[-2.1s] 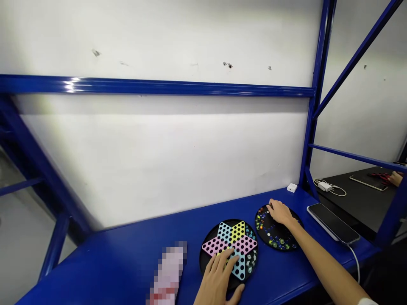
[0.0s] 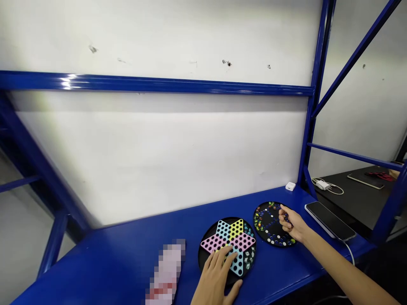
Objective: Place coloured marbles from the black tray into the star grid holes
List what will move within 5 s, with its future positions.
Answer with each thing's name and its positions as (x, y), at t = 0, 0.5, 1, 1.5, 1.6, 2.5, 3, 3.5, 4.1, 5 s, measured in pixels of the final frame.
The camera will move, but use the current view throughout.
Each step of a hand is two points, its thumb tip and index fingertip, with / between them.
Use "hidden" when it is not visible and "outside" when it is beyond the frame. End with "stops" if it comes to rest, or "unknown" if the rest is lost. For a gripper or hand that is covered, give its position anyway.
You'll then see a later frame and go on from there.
handful of dark blue marbles: (287, 219) (279, 217) (272, 215) (265, 214) (259, 214) (240, 219) (229, 221) stops
right hand: (280, 203)/(282, 214) (281, 234)/(281, 237) (282, 236)/(286, 243) (262, 206)/(261, 212) (254, 201)/(255, 210) (225, 220)/(227, 223) (294, 224)/(293, 228) (243, 213)/(242, 218) (235, 220)/(231, 219) (270, 206)/(266, 207)

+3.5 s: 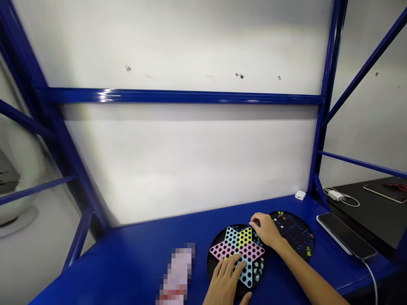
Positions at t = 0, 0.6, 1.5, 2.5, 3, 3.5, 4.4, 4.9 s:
right hand: (252, 221)/(251, 225) (244, 227)/(239, 226) (279, 215)/(276, 215) (273, 234)/(267, 232) (266, 225)/(267, 227) (271, 217)/(271, 220) (295, 204)/(290, 206) (281, 215)/(280, 215)

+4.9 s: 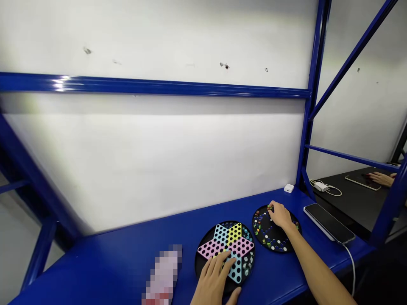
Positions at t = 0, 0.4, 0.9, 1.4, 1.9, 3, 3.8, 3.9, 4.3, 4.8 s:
handful of yellow marbles: hidden hidden hidden (283, 204) (299, 215) hidden (293, 236) (289, 233) (241, 250) hidden
left hand: (235, 285)/(238, 259) (235, 285)/(238, 258) (235, 284)/(238, 259) (235, 285)/(238, 259) (236, 285)/(238, 259) (236, 285)/(238, 259) (236, 285)/(238, 259) (236, 285)/(238, 259) (222, 273)/(223, 255) (228, 276)/(229, 262)
right hand: (271, 210)/(270, 209) (280, 197)/(280, 201) (281, 206)/(282, 207) (281, 198)/(278, 205) (294, 202)/(295, 210) (291, 237)/(295, 241) (284, 218)/(289, 228) (279, 217)/(286, 229) (239, 226)/(236, 238) (254, 223)/(259, 234)

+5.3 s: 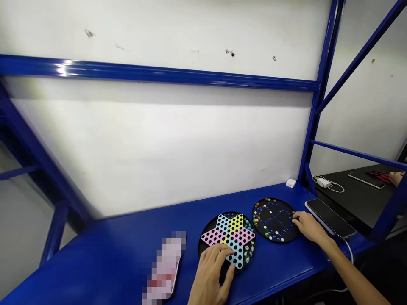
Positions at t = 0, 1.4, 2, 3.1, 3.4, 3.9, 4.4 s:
handful of yellow marbles: hidden hidden hidden hidden hidden (208, 264) (226, 271)
left hand: (231, 263)/(233, 255) (232, 264)/(236, 256) (230, 266)/(234, 257) (206, 265)/(211, 260) (208, 266)/(214, 261) stops
right hand: (292, 219)/(292, 222) (256, 224)/(255, 224) (244, 205)/(245, 219) (209, 267)/(208, 266) (209, 267)/(206, 261) (204, 282)/(202, 272) (259, 213)/(254, 213)

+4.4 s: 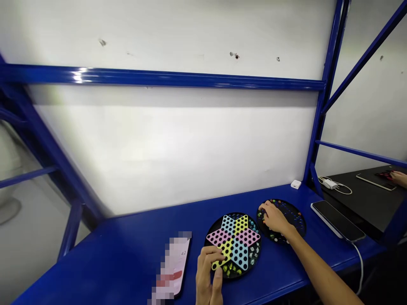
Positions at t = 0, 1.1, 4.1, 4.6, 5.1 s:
right hand: (265, 214)/(259, 213) (260, 206)/(259, 208) (275, 197)/(274, 203) (271, 209)/(268, 205) (262, 219)/(260, 220)

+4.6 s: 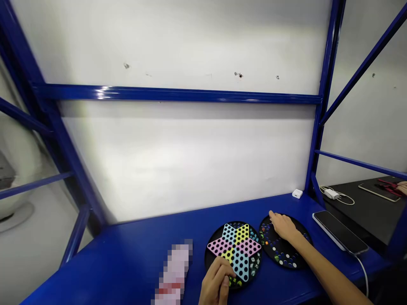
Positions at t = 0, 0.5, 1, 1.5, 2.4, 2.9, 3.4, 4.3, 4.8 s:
left hand: (225, 273)/(234, 284) (226, 275)/(234, 285) (227, 276)/(235, 286) (227, 277)/(236, 286) (228, 289)/(237, 291) unknown
right hand: (273, 218)/(269, 214) (264, 228)/(262, 229) (264, 235)/(262, 237) (230, 229)/(230, 230) (205, 233)/(208, 235) (204, 249)/(208, 239) (297, 239)/(294, 243) (267, 247)/(268, 250) (257, 237)/(260, 238)

